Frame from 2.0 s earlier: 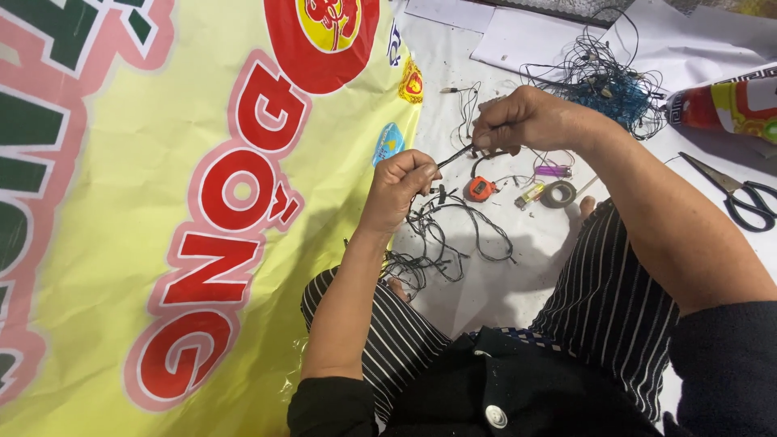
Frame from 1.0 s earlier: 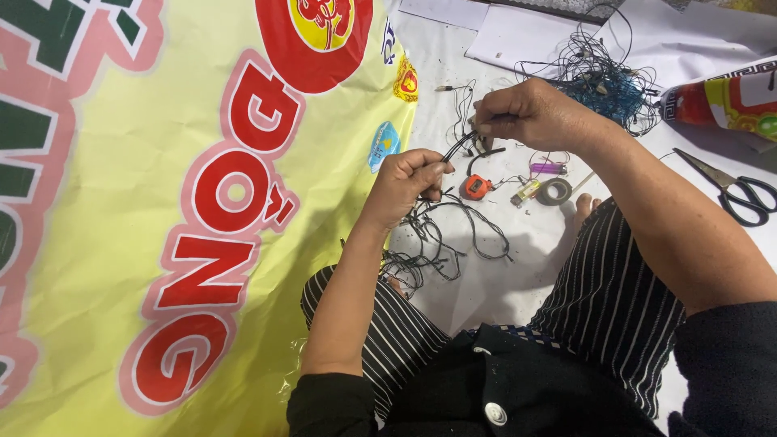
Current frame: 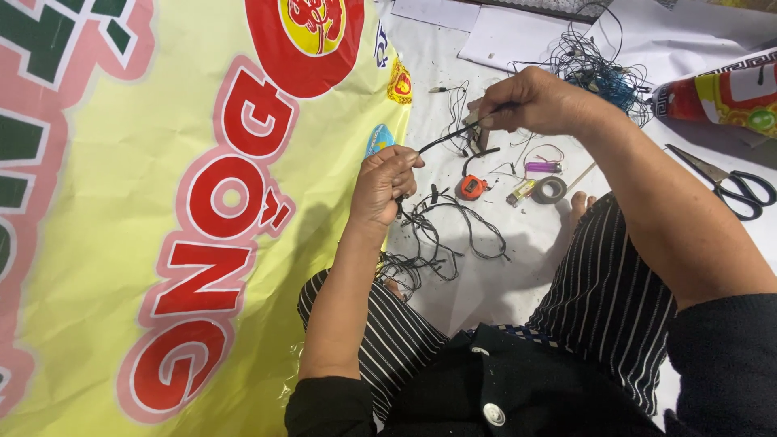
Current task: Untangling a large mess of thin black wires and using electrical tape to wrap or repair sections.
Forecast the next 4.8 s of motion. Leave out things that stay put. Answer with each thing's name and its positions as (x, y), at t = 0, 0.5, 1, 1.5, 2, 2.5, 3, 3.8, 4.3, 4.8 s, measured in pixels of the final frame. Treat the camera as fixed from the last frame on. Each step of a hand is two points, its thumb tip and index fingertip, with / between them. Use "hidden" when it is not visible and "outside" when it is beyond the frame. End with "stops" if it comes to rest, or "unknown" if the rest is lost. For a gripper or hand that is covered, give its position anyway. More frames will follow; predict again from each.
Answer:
black wire strand with plug: (403, 204) (403, 210) (395, 205) (377, 199) (375, 212) (364, 210) (372, 209) (400, 220) (406, 223) (417, 218)
tangle of black and blue wires: (595, 80) (595, 80) (595, 80) (595, 80) (595, 80) (583, 95) stops
left hand: (411, 157)/(415, 162) (411, 164)/(415, 168) (397, 161)/(401, 162) (368, 146)/(371, 149) (367, 161)/(372, 165) (326, 161)/(332, 161) (359, 159)/(363, 161) (405, 173)/(412, 178) (408, 172)/(417, 181) (410, 169)/(426, 182)
right hand: (486, 128)/(477, 121) (496, 106)/(489, 106) (503, 112)/(494, 106) (496, 118)/(486, 108) (507, 108)/(484, 87) (552, 96)/(528, 94) (472, 112)/(464, 103) (441, 154)/(433, 150) (447, 146)/(435, 150) (453, 139)/(449, 139)

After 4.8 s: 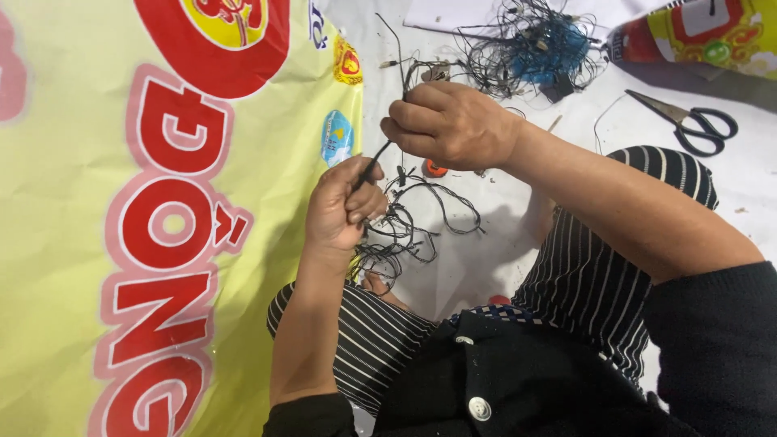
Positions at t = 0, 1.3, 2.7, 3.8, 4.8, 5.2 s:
black wire strand with plug: (371, 218) (351, 218) (365, 216) (374, 213) (382, 214) (385, 218)
roll of black electrical tape: hidden (525, 167) (412, 142) (378, 161) (389, 164) (394, 168)
left hand: (358, 165)/(378, 178) (339, 159)/(346, 161) (361, 150)/(359, 135) (365, 158)/(371, 176) (376, 158)/(386, 158) (387, 162)/(394, 136)
right hand: (395, 129)/(391, 129) (523, 162)/(531, 139) (410, 173)/(377, 93) (401, 173)/(395, 142) (412, 168)/(419, 165) (425, 174)/(430, 174)

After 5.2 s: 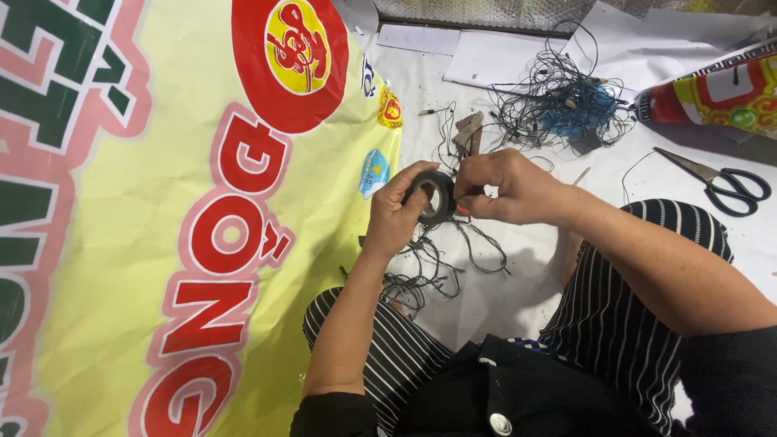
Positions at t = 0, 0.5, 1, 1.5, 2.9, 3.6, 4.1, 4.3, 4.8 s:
black wire strand with plug: (421, 239) (422, 242) (421, 237) (420, 236) (426, 254) (423, 251) (426, 250) (425, 250) (424, 234)
roll of black electrical tape: (430, 197) (436, 205) (424, 191) (426, 186) (431, 221) (425, 215) (432, 211) (430, 207) (429, 179)
left hand: (428, 189)/(434, 168) (432, 206)/(442, 185) (416, 189)/(423, 170) (416, 184)/(422, 163) (423, 222)/(435, 193) (421, 211)/(435, 191) (422, 205)/(437, 185) (420, 203)/(433, 183) (419, 172)/(430, 148)
right hand: (462, 202)/(466, 202) (468, 199)/(476, 205) (467, 189)/(459, 175) (450, 184)/(449, 173) (472, 169)/(475, 170) (497, 190)/(491, 193) (456, 195)/(440, 172) (456, 188)/(441, 175) (453, 150)/(441, 143)

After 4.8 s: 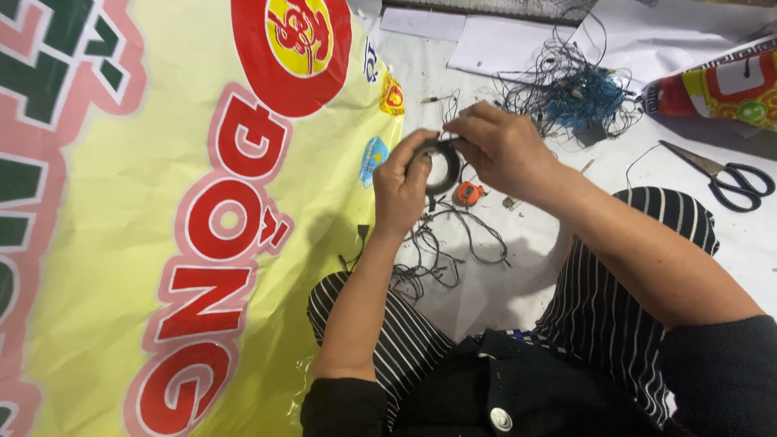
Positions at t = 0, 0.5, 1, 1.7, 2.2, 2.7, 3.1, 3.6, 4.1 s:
black wire strand with plug: (427, 223) (420, 223) (417, 224) (420, 230) (431, 237) stops
roll of black electrical tape: (435, 166) (439, 162) (436, 171) (436, 182) (452, 184) (444, 194) stops
left hand: (424, 160)/(436, 134) (438, 158)/(443, 133) (437, 162)/(436, 138) (438, 167)/(445, 152) (453, 176)/(459, 156) (446, 187)/(455, 165) stops
right hand: (460, 137)/(448, 130) (461, 129)/(454, 128) (460, 145)/(449, 131) (455, 146)/(453, 148) (473, 147)/(467, 148) (480, 168)/(472, 161) (491, 159)/(480, 154) (472, 176)/(463, 160) (472, 170)/(462, 162)

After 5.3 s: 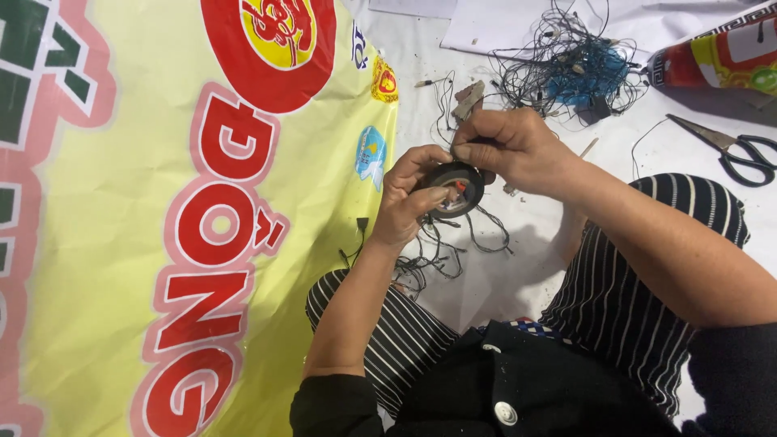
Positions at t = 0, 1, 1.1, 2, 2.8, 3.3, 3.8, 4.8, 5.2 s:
roll of black electrical tape: (452, 191) (445, 200) (442, 204) (432, 174) (417, 164) (427, 166) (420, 166) (436, 149) (434, 170)
left hand: (444, 192)/(444, 160) (436, 188)/(442, 191) (438, 192)/(442, 197) (444, 180)/(439, 175) (436, 176)/(429, 168) (447, 180)/(440, 172) (437, 179)/(431, 169) (452, 166)/(445, 156) (417, 173)/(425, 165)
right hand: (460, 152)/(456, 149) (461, 169)/(471, 146) (460, 175)/(475, 140) (459, 152)/(456, 125) (471, 150)/(459, 114) (462, 175)/(447, 142) (453, 174)/(453, 165) (472, 121)/(469, 116) (474, 158)/(467, 105)

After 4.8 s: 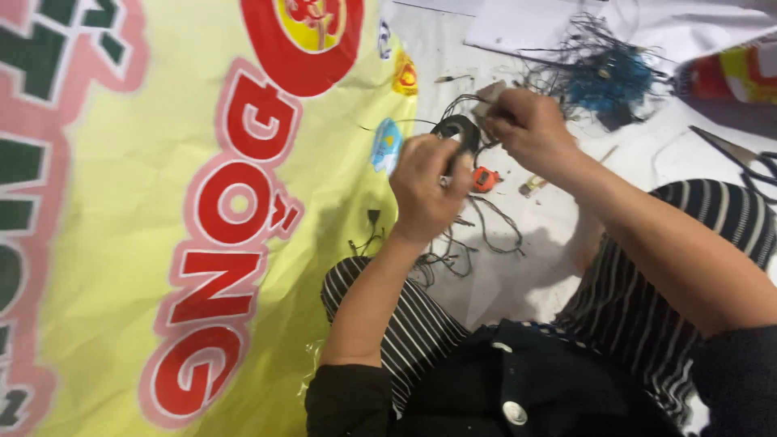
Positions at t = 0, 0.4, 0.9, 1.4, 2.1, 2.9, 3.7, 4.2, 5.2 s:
black wire strand with plug: (454, 225) (428, 219) (431, 203) (415, 203) (411, 222) (406, 225) (413, 222) (410, 221) (425, 215)
roll of black electrical tape: (455, 141) (450, 163) (503, 141) (617, 163) (578, 196) (578, 196) (578, 196) (578, 196) hidden
small piece of black tape: (495, 112) (491, 98) (494, 85) (488, 74) (479, 60) (428, 80) (417, 110) (419, 105) (414, 114)
left hand: (468, 159)/(461, 149) (431, 166)/(439, 159) (427, 150)/(436, 132) (411, 163)/(416, 141) (409, 175)/(403, 125) (400, 162)/(420, 173) (421, 163)/(428, 169) (408, 161)/(416, 168) (432, 164)/(440, 163)
right hand: (486, 118)/(483, 113) (490, 152)/(485, 100) (502, 133)/(500, 78) (615, 162)/(635, 124) (496, 148)/(479, 59) (458, 137)/(429, 82) (441, 148)/(415, 109) (448, 142)/(418, 106) (454, 149)/(415, 114)

